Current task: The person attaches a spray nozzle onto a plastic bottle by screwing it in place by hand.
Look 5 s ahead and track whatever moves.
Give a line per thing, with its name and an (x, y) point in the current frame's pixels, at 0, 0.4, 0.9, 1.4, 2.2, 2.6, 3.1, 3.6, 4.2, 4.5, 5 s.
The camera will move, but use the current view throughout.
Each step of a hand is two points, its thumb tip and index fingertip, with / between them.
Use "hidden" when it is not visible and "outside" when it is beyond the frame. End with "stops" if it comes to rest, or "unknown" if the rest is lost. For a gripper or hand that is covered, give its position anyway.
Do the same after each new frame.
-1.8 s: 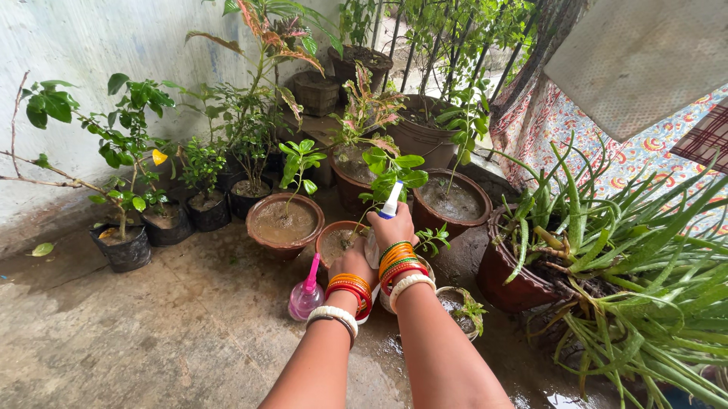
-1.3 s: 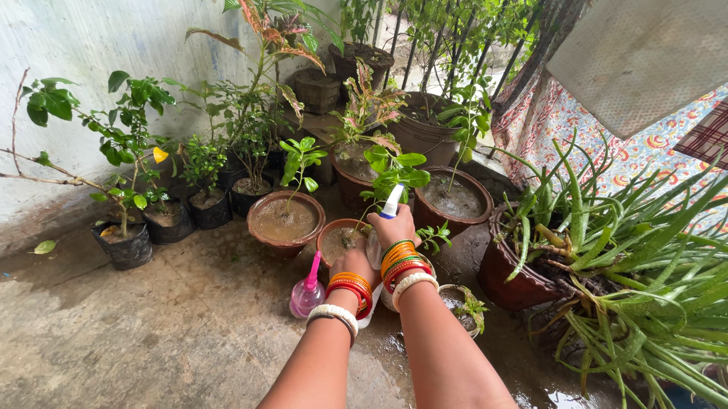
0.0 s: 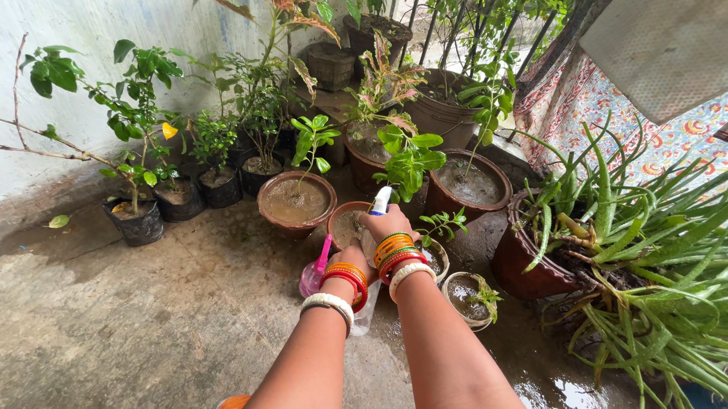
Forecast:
clear spray bottle with white and blue nozzle: (369, 250) (364, 246) (362, 247) (368, 248) (357, 254) (350, 256) (366, 247) (375, 232) (380, 233) (380, 236) (380, 241)
left hand: (383, 264)/(359, 247) (380, 262)/(356, 244) (374, 266)/(351, 246) (381, 268)/(358, 246) (373, 281)/(349, 262) (368, 285)/(342, 263) (377, 273)/(352, 248) (384, 255)/(362, 226) (393, 258)/(369, 229) stops
right hand: (361, 219)/(385, 213) (359, 216)/(379, 207) (356, 217)/(375, 210) (363, 218)/(385, 213) (348, 226)/(362, 225) (341, 230)/(359, 230) (358, 219)/(383, 214) (371, 199)/(394, 189) (377, 200)/(402, 192) (379, 205)/(402, 196) (377, 208)/(404, 202)

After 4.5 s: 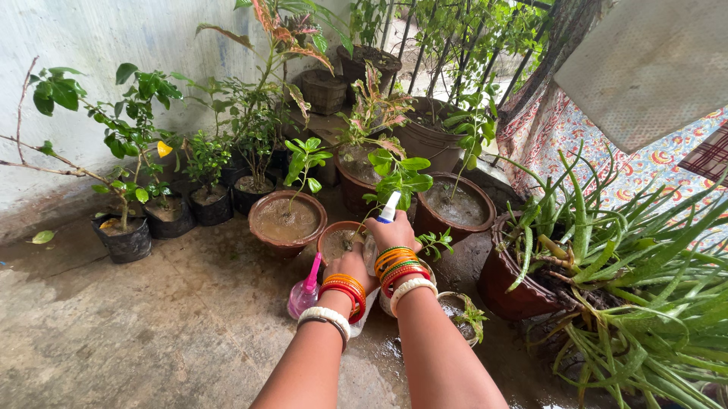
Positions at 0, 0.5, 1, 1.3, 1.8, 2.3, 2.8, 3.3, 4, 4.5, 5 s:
clear spray bottle with white and blue nozzle: (370, 253) (370, 258) (370, 256) (368, 248) (366, 245) (365, 245) (367, 245) (367, 245) (366, 253) (360, 261) (358, 263)
left hand: (383, 275)/(359, 251) (384, 278)/(358, 251) (384, 276)/(360, 253) (378, 271)/(358, 243) (377, 264)/(357, 241) (377, 265)/(355, 240) (379, 264)/(361, 238) (380, 264)/(362, 240) (381, 275)/(357, 245) (377, 285)/(353, 259) (375, 290)/(347, 260)
right hand: (369, 223)/(391, 215) (367, 226)/(393, 221) (368, 227)/(392, 221) (366, 217)/(392, 207) (362, 214)/(383, 203) (358, 215)/(379, 205) (366, 211)/(396, 201) (365, 212)/(395, 202) (363, 222)/(387, 215) (354, 233)/(377, 227) (353, 239)/(373, 234)

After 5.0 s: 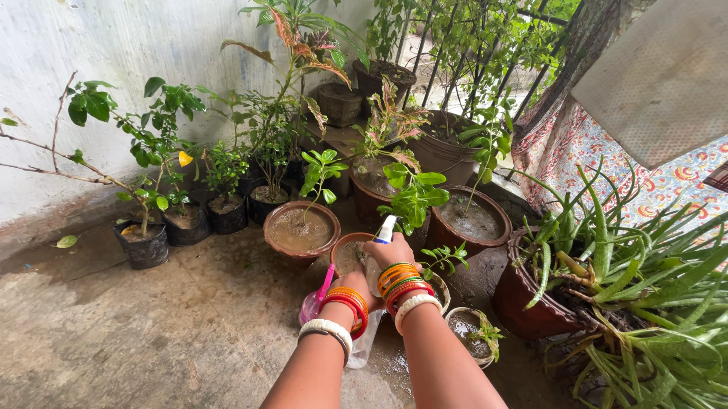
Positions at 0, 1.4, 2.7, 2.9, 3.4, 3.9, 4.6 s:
clear spray bottle with white and blue nozzle: (372, 275) (384, 267) (385, 260) (385, 260) (386, 267) (391, 269) (399, 261)
left hand: (390, 303)/(361, 271) (398, 295)/(377, 254) (402, 283)/(379, 254) (402, 285)/(377, 254) (401, 291)/(376, 259) (403, 294)/(382, 259) (411, 286)/(391, 259)
right hand: (367, 250)/(388, 246) (381, 238)/(403, 231) (382, 232)/(406, 221) (383, 234)/(404, 227) (381, 240)/(404, 233) (389, 241)/(412, 235) (400, 233)/(425, 225)

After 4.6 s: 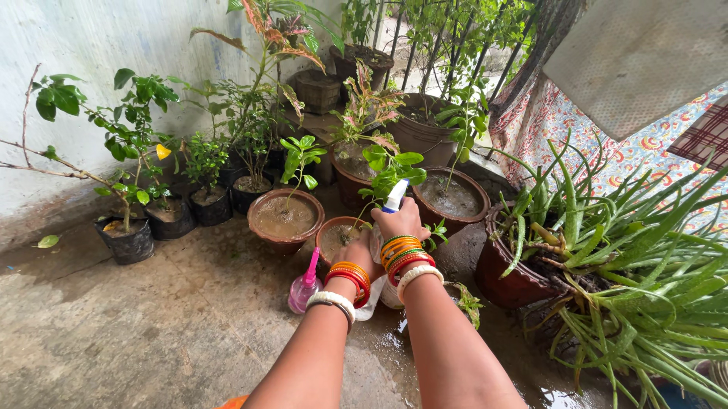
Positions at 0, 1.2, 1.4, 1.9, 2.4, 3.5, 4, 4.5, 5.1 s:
clear spray bottle with white and blue nozzle: (377, 240) (364, 238) (365, 236) (368, 234) (368, 236) (370, 241) (373, 257) (392, 275) (426, 328)
left hand: (389, 262)/(369, 238) (375, 259)/(356, 232) (375, 254)/(359, 232) (380, 253)/(362, 232) (380, 256)/(362, 231) (384, 272)/(364, 233) (393, 289)/(362, 248) (409, 295)/(386, 273) (438, 327)/(423, 307)
right hand: (377, 212)/(401, 204) (360, 211)/(382, 201) (363, 208)/(389, 194) (365, 206)/(392, 193) (365, 205)/(392, 193) (363, 211)/(384, 206) (360, 221)/(376, 219) (377, 247)/(392, 241) (416, 284)/(433, 269)

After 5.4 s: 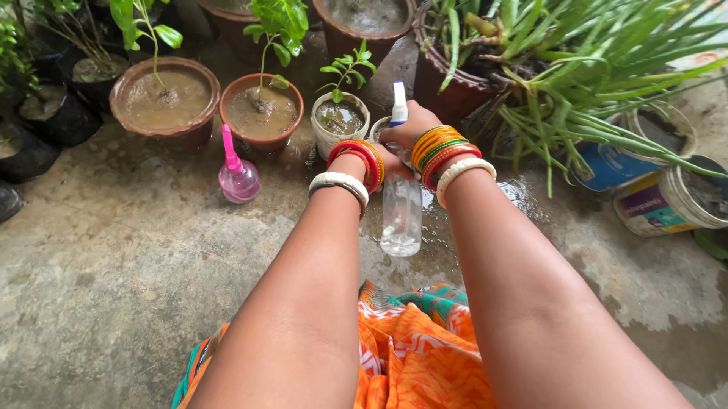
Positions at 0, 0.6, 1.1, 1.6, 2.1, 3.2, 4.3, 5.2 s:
clear spray bottle with white and blue nozzle: (400, 185) (383, 172) (373, 165) (366, 161) (361, 160) (375, 176) (378, 166) (361, 174)
left hand: (413, 181)/(392, 173) (397, 155)/(376, 145) (374, 154)/(363, 156) (374, 148)/(360, 146) (373, 155)/(356, 146) (395, 159)/(373, 157) (382, 145)/(372, 148) (363, 158)/(350, 153)
right hand: (382, 137)/(402, 118) (368, 126)/(381, 110) (358, 119)/(373, 102) (349, 114)/(369, 99) (344, 114)/(363, 98) (358, 121)/(367, 120) (366, 121)/(382, 109) (348, 127)/(356, 114)

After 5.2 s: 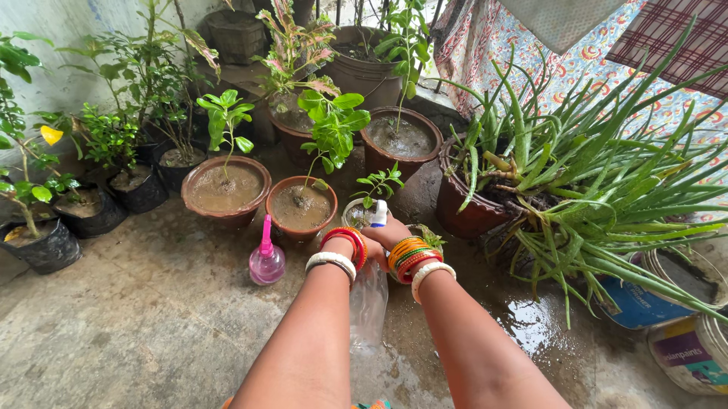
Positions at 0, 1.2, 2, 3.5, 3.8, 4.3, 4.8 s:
clear spray bottle with white and blue nozzle: (372, 275) (404, 196) (406, 205) stops
left hand: (375, 260)/(365, 254) (414, 247)/(394, 223) (414, 246)/(391, 232) (414, 239)/(387, 218) stops
right hand: (365, 231)/(375, 220) (406, 151)/(426, 130) (398, 174)/(420, 149) (398, 171)/(422, 153) stops

